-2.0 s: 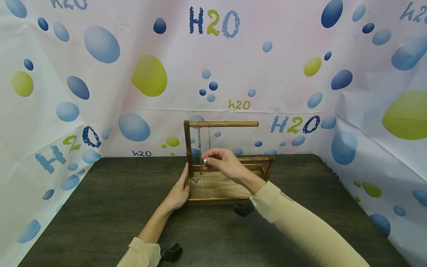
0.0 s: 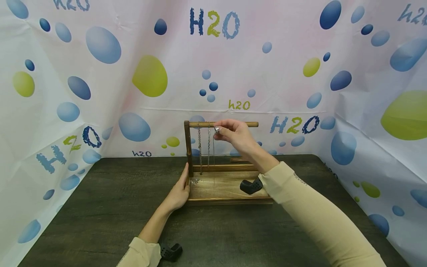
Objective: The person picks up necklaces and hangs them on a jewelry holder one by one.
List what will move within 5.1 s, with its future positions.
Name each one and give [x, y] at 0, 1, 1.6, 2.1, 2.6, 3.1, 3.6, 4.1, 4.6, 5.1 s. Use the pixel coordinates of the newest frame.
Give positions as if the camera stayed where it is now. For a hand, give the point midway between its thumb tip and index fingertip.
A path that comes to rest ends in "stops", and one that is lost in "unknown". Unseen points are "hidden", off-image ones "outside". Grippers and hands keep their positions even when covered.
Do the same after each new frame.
thin necklace with ring pendant: [214, 155] [229, 145] [239, 143] [248, 139] [252, 140] [256, 139] [254, 139] [253, 138] [248, 137] [240, 138]
right hand: [215, 128] [232, 118] [245, 116] [255, 113] [260, 112] [264, 112] [262, 112] [259, 111] [254, 109] [245, 110]

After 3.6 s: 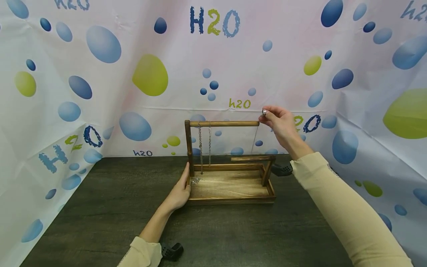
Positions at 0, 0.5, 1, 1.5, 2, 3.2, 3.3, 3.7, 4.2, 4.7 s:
thin necklace with ring pendant: [255, 138] [254, 137] [249, 136] [241, 137] [232, 139] [220, 142] [220, 143] [218, 145] stops
right hand: [263, 111] [260, 110] [255, 108] [245, 109] [236, 112] [221, 117] [221, 117] [219, 121] [219, 127] [219, 138]

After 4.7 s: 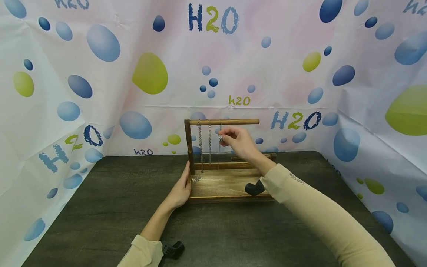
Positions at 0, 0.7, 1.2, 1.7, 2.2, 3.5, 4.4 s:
right hand: [219, 136] [219, 146] [218, 153] [218, 154] [215, 153] [193, 175] [195, 185]

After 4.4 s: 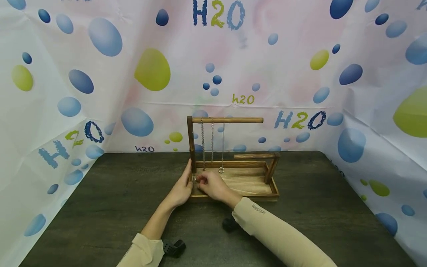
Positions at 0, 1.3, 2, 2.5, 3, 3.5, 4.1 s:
right hand: [196, 184] [197, 182] [197, 178] [198, 181] [198, 180] [198, 176] [196, 170]

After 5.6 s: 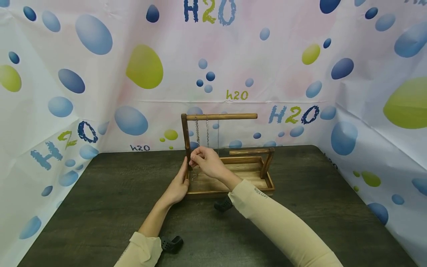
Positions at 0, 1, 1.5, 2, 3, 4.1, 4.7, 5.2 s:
silver chain necklace: [193, 171] [192, 167] [191, 164] [192, 156] [196, 145] [207, 142] [212, 141] [216, 141]
right hand: [191, 158] [189, 152] [188, 146] [188, 136] [191, 117] [203, 113] [210, 113] [216, 112]

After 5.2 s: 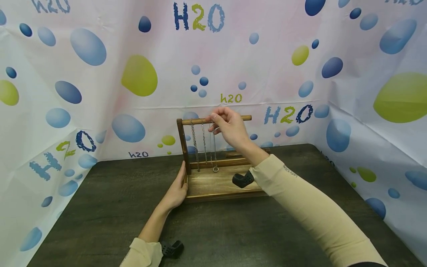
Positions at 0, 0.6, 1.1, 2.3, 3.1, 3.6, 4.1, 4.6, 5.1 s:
silver chain necklace: [211, 143] [219, 142] [225, 139] [234, 139] [241, 138] [246, 137] [247, 137] stops
right hand: [210, 115] [217, 114] [224, 111] [237, 109] [243, 108] [248, 109] [252, 107] stops

